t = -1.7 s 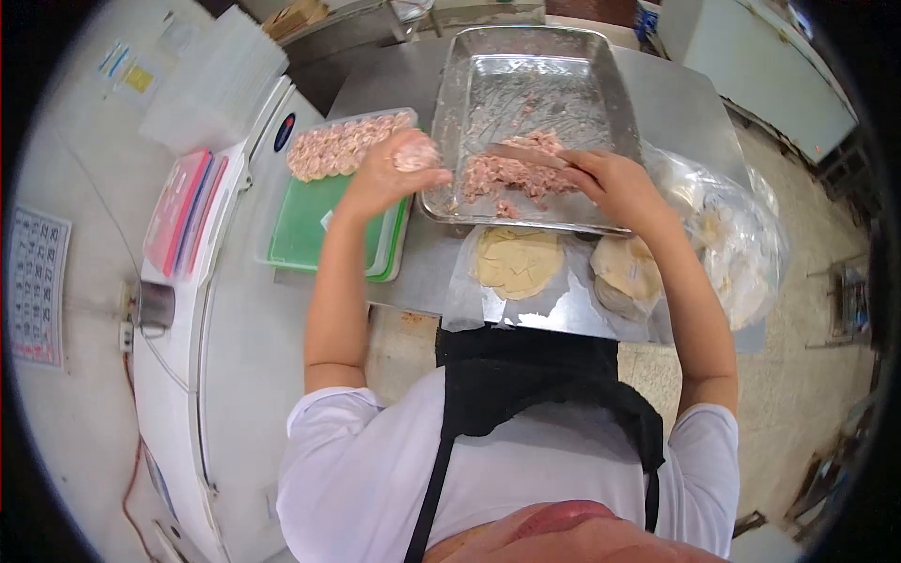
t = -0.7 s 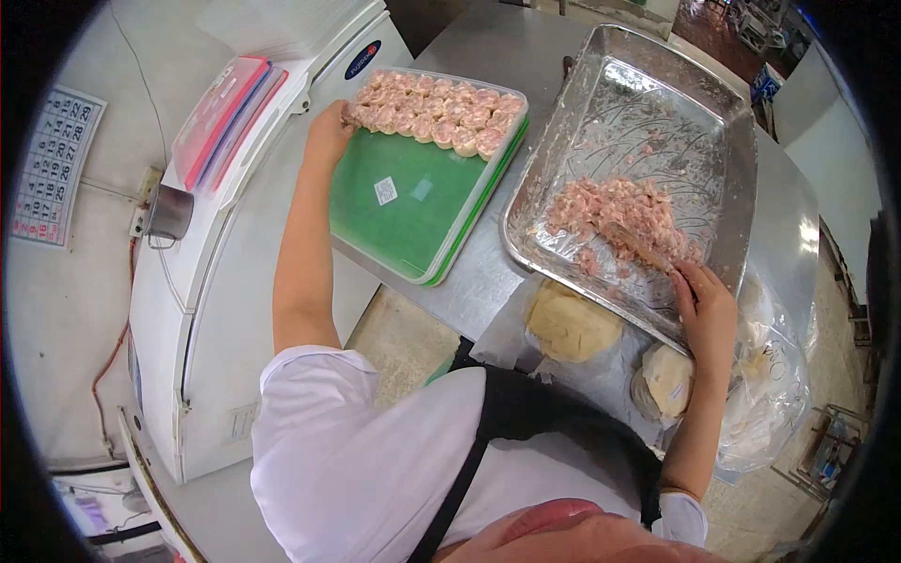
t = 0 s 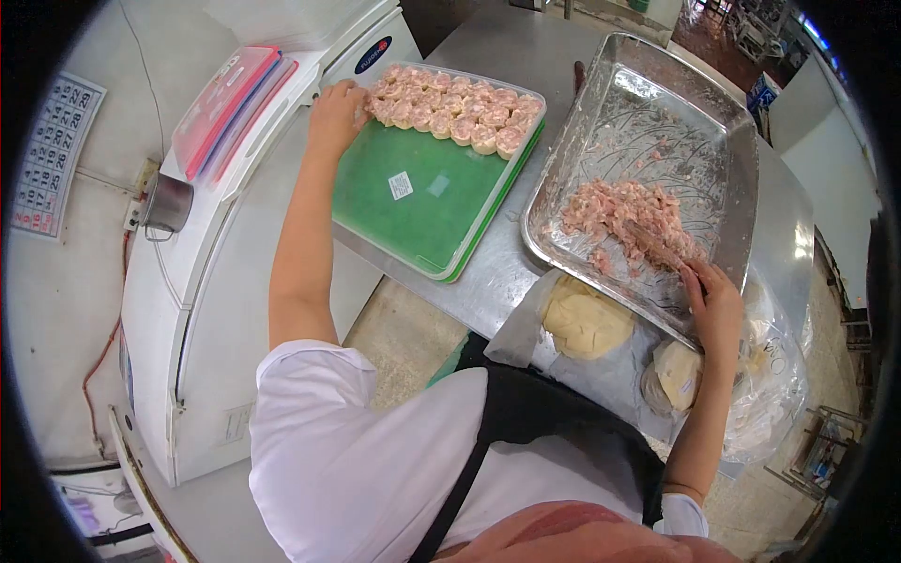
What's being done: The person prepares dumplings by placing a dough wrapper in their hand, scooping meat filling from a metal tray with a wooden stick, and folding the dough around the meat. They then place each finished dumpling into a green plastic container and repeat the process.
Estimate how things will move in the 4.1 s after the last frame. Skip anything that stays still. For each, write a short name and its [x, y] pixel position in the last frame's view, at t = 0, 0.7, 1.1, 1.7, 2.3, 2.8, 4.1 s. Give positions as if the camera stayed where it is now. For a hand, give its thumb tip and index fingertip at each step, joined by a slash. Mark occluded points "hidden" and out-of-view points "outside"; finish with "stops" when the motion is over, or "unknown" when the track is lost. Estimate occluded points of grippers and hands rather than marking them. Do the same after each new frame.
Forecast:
wooden spreading stick: [664, 252] [665, 255] [665, 259] [664, 261] [687, 241] [690, 271] [630, 265]
meat dumpling in dough wrapper: [362, 107] [380, 105] [366, 110] stops
meat dumpling in dough wrapper: hidden hidden hidden [603, 317] [619, 337] [638, 262] [556, 158]
left hand: [364, 109]/[367, 86] [386, 108]/[371, 70] [579, 301]/[585, 281] [593, 327]/[594, 312] [607, 335]/[618, 323] [618, 249]/[632, 248] [552, 139]/[559, 129]
right hand: [689, 268]/[692, 260] [694, 270]/[695, 265] [692, 273]/[693, 267] [689, 275]/[691, 268] [708, 259]/[719, 265] [693, 278]/[709, 285] [650, 271]/[654, 282]

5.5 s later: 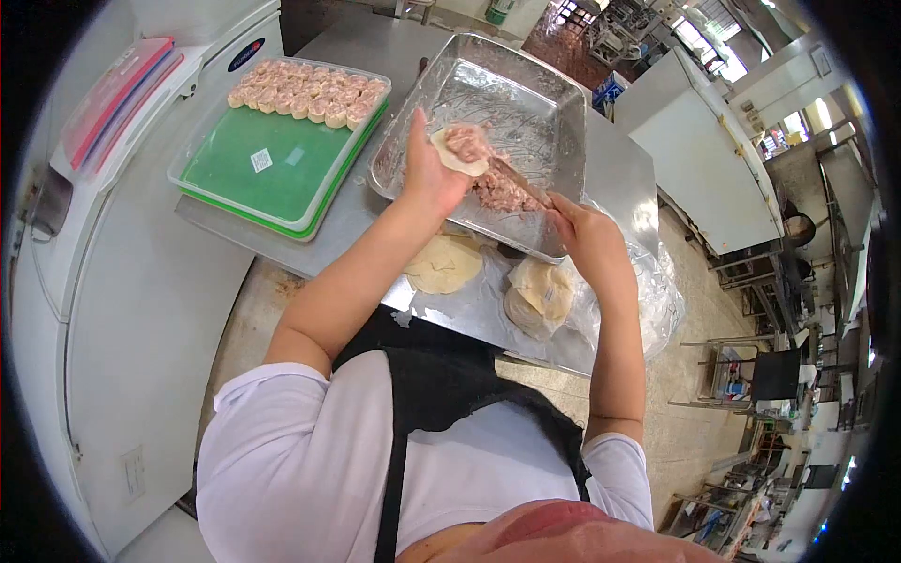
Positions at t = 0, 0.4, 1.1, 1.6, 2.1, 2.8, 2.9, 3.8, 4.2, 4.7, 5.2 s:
wooden spreading stick: [520, 182] [477, 162] [504, 200] [515, 197] [485, 178] [545, 176] [511, 194] [501, 165] [531, 144] [544, 149] [510, 180]
meat dumpling in dough wrapper: [462, 148] [451, 135] [478, 188] [459, 159] [459, 159] [478, 154] [488, 170] [475, 142] [462, 154] stops
left hand: [416, 104]/[471, 113] [413, 91]/[454, 106] [491, 217]/[502, 192] [478, 178]/[476, 156] [470, 185]/[479, 157] [497, 186]/[491, 148] [504, 199]/[502, 160] [494, 169]/[487, 136] [474, 179]/[478, 124] [477, 178]/[484, 117] [483, 177]/[483, 158]
right hand: [545, 203]/[547, 184] [519, 192]/[521, 171] [535, 230]/[528, 214] [543, 211]/[535, 196] [520, 205]/[516, 186] [573, 215]/[569, 199] [551, 224]/[547, 204] [538, 202]/[537, 181] [554, 184]/[555, 161] [572, 191]/[569, 171] [558, 212]/[555, 192]

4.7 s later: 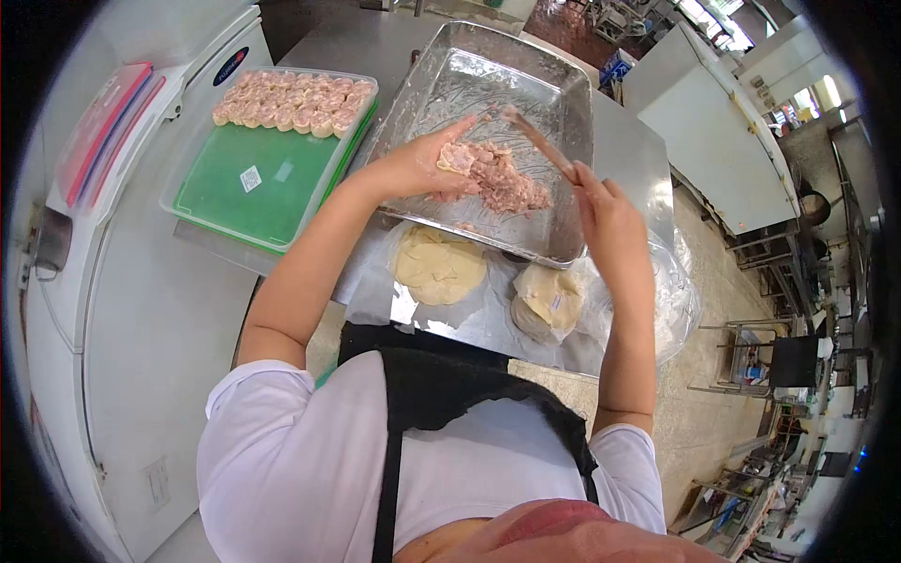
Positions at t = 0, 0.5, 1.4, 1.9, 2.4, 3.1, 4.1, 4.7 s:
wooden spreading stick: [545, 148] [506, 189] [510, 176] [518, 175] [513, 179] [517, 228] [508, 227] [507, 215]
meat dumpling in dough wrapper: [455, 158] [455, 162] [325, 137] [332, 135] [330, 140] stops
meat dumpling in dough wrapper: hidden hidden hidden hidden hidden hidden [463, 259] [442, 219]
left hand: [471, 186]/[477, 115] [476, 188]/[475, 165] [324, 147]/[321, 100] [332, 150]/[332, 96] [306, 133]/[319, 84] [441, 275]/[444, 259] [459, 259]/[457, 249] [439, 204]/[439, 201]
right hand: [577, 193]/[573, 171] [560, 223]/[557, 199] [542, 199]/[543, 190] [547, 199]/[547, 189] [541, 200]/[542, 191] [551, 235]/[566, 239] [530, 227]/[547, 227] [528, 212]/[549, 223]

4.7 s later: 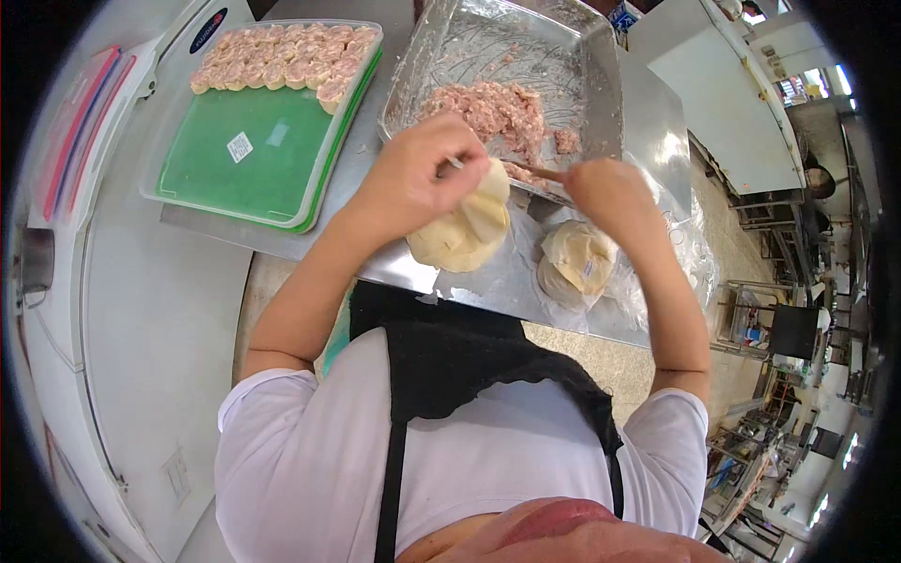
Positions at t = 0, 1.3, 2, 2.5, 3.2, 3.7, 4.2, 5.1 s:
wooden spreading stick: [542, 173] [544, 185] [573, 160] [573, 195] [519, 171] [469, 155] [505, 168] [541, 154]
meat dumpling in dough wrapper: [483, 183] [452, 141] [502, 160] [480, 152] [356, 121] [343, 113] [383, 91] [493, 117]
round dough wrapper: [486, 218] [494, 181] [530, 172] [523, 192] [520, 245] stops
left hand: [480, 165]/[478, 161] [402, 89]/[451, 70] [496, 130]/[529, 105] [467, 99]/[476, 117] [373, 147]/[365, 116] [335, 111]/[362, 78] [393, 57]/[416, 60] [426, 49]/[500, 63]
right hand: [566, 172]/[586, 184] [524, 209]/[524, 210] [554, 180]/[545, 177] [548, 220]/[550, 227] [540, 192]/[559, 196] [495, 147]/[505, 152] [531, 162]/[532, 170] [578, 185]/[574, 164]

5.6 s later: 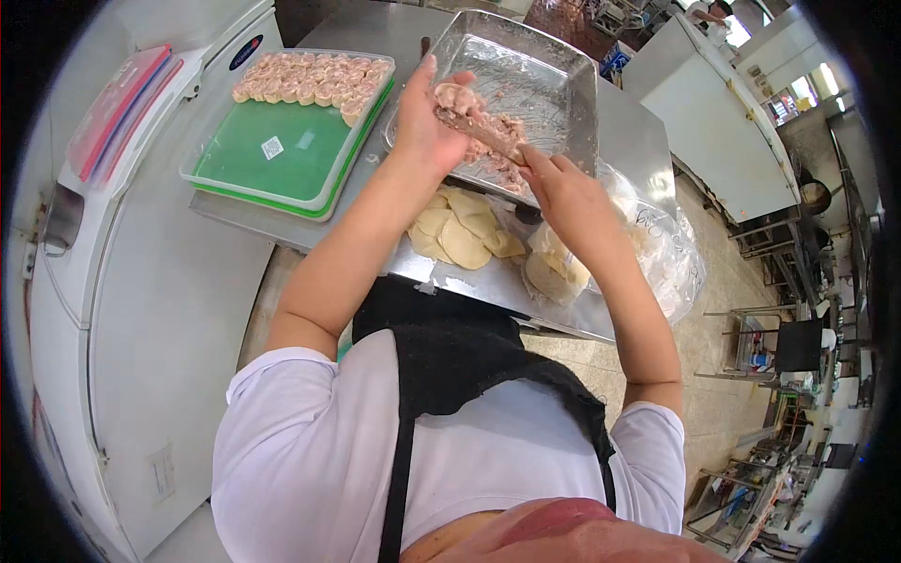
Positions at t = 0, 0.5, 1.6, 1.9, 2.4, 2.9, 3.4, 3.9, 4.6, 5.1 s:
wooden spreading stick: [487, 137] [536, 123] [511, 153] [493, 126] [517, 136] [550, 126] [492, 133] [523, 134] [527, 141] [530, 140]
meat dumpling in dough wrapper: [456, 104] [469, 102] [470, 123] [447, 111] [476, 119] [462, 122] [457, 122] [487, 114] [325, 97] [331, 109]
left hand: [426, 61]/[464, 77] [480, 108]/[483, 62] [497, 156]/[505, 123] [474, 131]/[469, 123] [501, 143]/[501, 109] [490, 147]/[489, 109] [469, 141]/[458, 126] [503, 134]/[511, 104] [338, 116]/[324, 89] [339, 113]/[322, 71]
right hand: [539, 171]/[541, 153] [578, 152]/[562, 159] [557, 178]/[551, 165] [541, 154]/[536, 136] [561, 170]/[556, 157] [587, 163]/[582, 152] [542, 157]/[539, 140] [574, 163]/[564, 151] [553, 152]/[549, 146] [554, 150]/[554, 147]

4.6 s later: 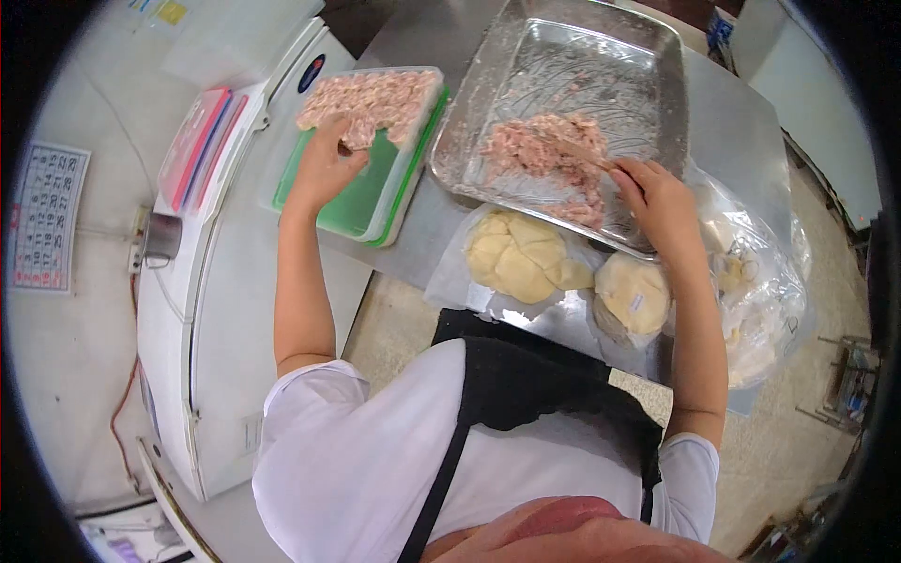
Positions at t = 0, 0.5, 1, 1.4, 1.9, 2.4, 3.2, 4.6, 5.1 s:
wooden spreading stick: [587, 156] [594, 152] [586, 150] [590, 155] [620, 175] [601, 218] [560, 167] [573, 126] [560, 168]
meat dumpling in dough wrapper: [358, 134] [378, 136] stops
round dough wrapper: hidden hidden hidden hidden hidden [530, 239] [438, 167] [490, 133] [502, 135]
left hand: [375, 151]/[358, 123] [388, 139]/[361, 99] [378, 144]/[360, 96] [377, 125]/[375, 87] [541, 261]/[567, 222] [520, 244]/[525, 228] [413, 154]/[433, 136] [444, 102]/[485, 93] [439, 94]/[504, 92]
right hand: [618, 170]/[618, 159] [622, 165]/[627, 158] [618, 167]/[627, 161] [620, 168]/[628, 164] [659, 183]/[674, 194] [639, 223]/[655, 230] [582, 187]/[592, 189] [596, 156]/[595, 151] [602, 191]/[603, 175]

